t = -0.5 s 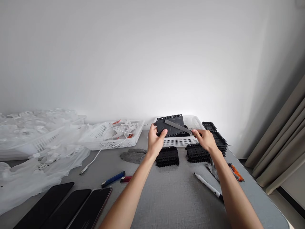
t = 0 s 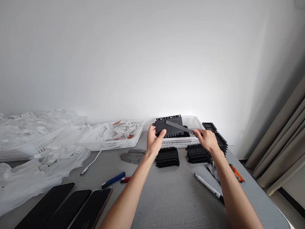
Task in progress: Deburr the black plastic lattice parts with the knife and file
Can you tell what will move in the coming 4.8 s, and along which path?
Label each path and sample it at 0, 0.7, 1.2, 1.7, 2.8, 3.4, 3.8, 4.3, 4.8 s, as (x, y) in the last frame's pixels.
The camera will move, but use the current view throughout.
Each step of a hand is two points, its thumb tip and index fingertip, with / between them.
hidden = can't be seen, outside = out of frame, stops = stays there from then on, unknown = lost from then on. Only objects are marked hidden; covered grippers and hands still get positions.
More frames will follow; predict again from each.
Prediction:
black plastic lattice part: (169, 126) (169, 125) (184, 136) (187, 137) (175, 130) (162, 129) (164, 131) (175, 134) (173, 133)
metal file with black and yellow handle: (189, 131) (198, 122) (191, 124) (192, 123) (188, 123) (181, 134) (182, 135) (196, 124) (192, 126)
left hand: (166, 129)/(161, 124) (169, 130)/(162, 127) (189, 146)/(189, 143) (192, 149)/(188, 137) (179, 134)/(177, 131) (164, 131)/(165, 126) (163, 132)/(165, 129) (179, 136)/(162, 123) (170, 132)/(168, 132)
right hand: (194, 130)/(195, 137) (196, 125)/(197, 135) (186, 127)/(187, 135) (187, 126)/(187, 133) (181, 135)/(183, 135) (184, 137)/(194, 145) (184, 142)/(194, 146) (186, 136)/(185, 135) (186, 139)/(187, 136)

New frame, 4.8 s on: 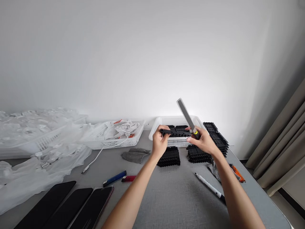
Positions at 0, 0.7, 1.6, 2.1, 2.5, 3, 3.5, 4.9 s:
black plastic lattice part: (174, 133) (171, 135) (171, 135) (171, 134) (173, 134) (177, 132) (177, 131) (163, 133)
metal file with black and yellow handle: (193, 126) (195, 138) (195, 139) (201, 132) (190, 124) (190, 125) (193, 123) (192, 138)
left hand: (171, 132)/(169, 132) (167, 135)/(166, 134) (166, 134)/(165, 134) (166, 132)/(163, 133) (169, 133)/(167, 132) (175, 134)/(172, 122) (174, 131)/(171, 123) (168, 133)/(164, 133)
right hand: (187, 139)/(187, 135) (198, 140)/(207, 146) (198, 141)/(207, 147) (201, 135)/(211, 142) (183, 133)/(189, 139) (184, 139)/(192, 139) (185, 136)/(193, 136) (198, 140)/(201, 146)

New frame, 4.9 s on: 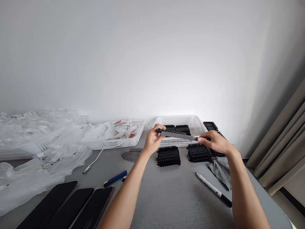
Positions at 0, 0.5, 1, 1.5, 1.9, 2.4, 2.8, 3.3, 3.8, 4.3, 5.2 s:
black plastic lattice part: (163, 132) (164, 132) (173, 130) (176, 134) (181, 132) (182, 129) (182, 125) (179, 125) (179, 129) (180, 130) (182, 133)
metal file with black and yellow handle: (193, 138) (196, 139) (199, 121) (193, 122) (203, 121) (204, 121) (206, 120) (210, 121) (237, 174) (261, 190) (255, 188)
left hand: (169, 133)/(164, 132) (170, 134)/(166, 132) (170, 130)/(168, 126) (172, 129)/(169, 133) (174, 130)/(174, 126) (173, 134)/(176, 135) (172, 130)/(172, 124) (173, 130)/(168, 120) (174, 130)/(168, 122) (175, 131)/(170, 123) (176, 132)/(170, 124)
right hand: (198, 140)/(202, 146) (199, 141)/(203, 147) (196, 126)/(199, 135) (184, 131)/(190, 133) (191, 129)/(198, 130) (192, 125)/(196, 129) (191, 129)/(199, 129) (206, 125)/(209, 135) (238, 181)/(239, 181) (262, 197)/(264, 198) (236, 176)/(237, 169)

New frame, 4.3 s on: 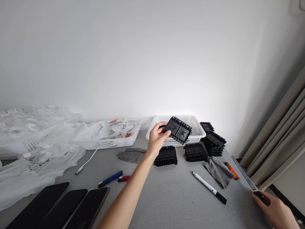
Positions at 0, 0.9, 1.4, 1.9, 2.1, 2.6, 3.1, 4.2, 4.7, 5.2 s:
black plastic lattice part: (178, 130) (179, 133) (179, 135) (179, 139) (174, 134) (172, 133) (164, 130) (157, 128) (173, 133) (172, 133)
metal file with black and yellow handle: (253, 187) (247, 185) (243, 183) stops
gray wiping cloth: (219, 171) (219, 171) (217, 172) (194, 146) (187, 140) (182, 130) (176, 134) (178, 142) (186, 134) (185, 135)
left hand: (173, 131)/(167, 124) (173, 132)/(168, 124) (173, 132)/(169, 124) (176, 132)/(172, 128) (171, 130)/(166, 123) (174, 131)/(163, 119) (168, 128)/(153, 117) (160, 127)/(144, 119) (175, 133)/(167, 125) (174, 132)/(167, 126)
right hand: (253, 194)/(255, 195) (230, 175)/(231, 168) (221, 171)/(220, 175) (194, 140)/(192, 143) (187, 134)/(184, 137) (189, 130)/(184, 120) (181, 137)/(174, 127) (180, 138)/(172, 137) (183, 127)/(180, 127) (184, 128)/(181, 129)

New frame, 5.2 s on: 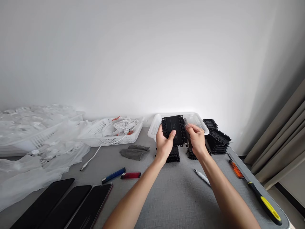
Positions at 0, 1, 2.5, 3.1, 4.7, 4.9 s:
black plastic lattice part: (173, 130) (175, 126) (178, 127) (183, 134) (170, 131) (170, 131)
gray wiping cloth: (188, 132) (180, 138) (195, 129) (193, 126) (175, 138) (189, 139)
left hand: (176, 129)/(169, 123) (174, 129)/(176, 127) (182, 138)/(180, 126) (183, 134)/(183, 126) (166, 124)/(168, 123) (167, 123)/(168, 122)
right hand: (186, 126)/(183, 126) (181, 129)/(176, 124) (198, 122)/(193, 115) (193, 122)/(190, 117) (177, 138)/(170, 138) (187, 128)/(181, 125)

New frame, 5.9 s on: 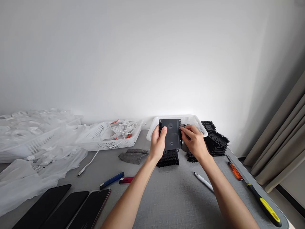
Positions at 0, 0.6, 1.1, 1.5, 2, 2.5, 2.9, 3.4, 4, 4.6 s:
black plastic lattice part: (170, 134) (162, 129) (164, 130) (162, 128) (177, 132) (175, 131) (176, 126) (174, 143) (170, 142) hidden
gray wiping cloth: (184, 142) (185, 143) (173, 134) (174, 140) (189, 141) (186, 140) (189, 135) (182, 133) (179, 134) (189, 131)
left hand: (167, 127)/(169, 125) (157, 124)/(158, 123) (157, 127)/(158, 123) (155, 125)/(156, 123) (170, 136)/(174, 140) (169, 132)/(168, 125) (175, 133)/(169, 126) (172, 132)/(166, 129) (168, 129)/(161, 127) unknown
right hand: (183, 132)/(177, 128) (185, 131)/(180, 127) (174, 139)/(167, 134) (177, 142)/(169, 142) (189, 128)/(191, 130) (186, 129)/(188, 128) (192, 127)/(194, 127) (181, 132)/(183, 133) (177, 133)/(181, 134) (191, 127)/(187, 123)

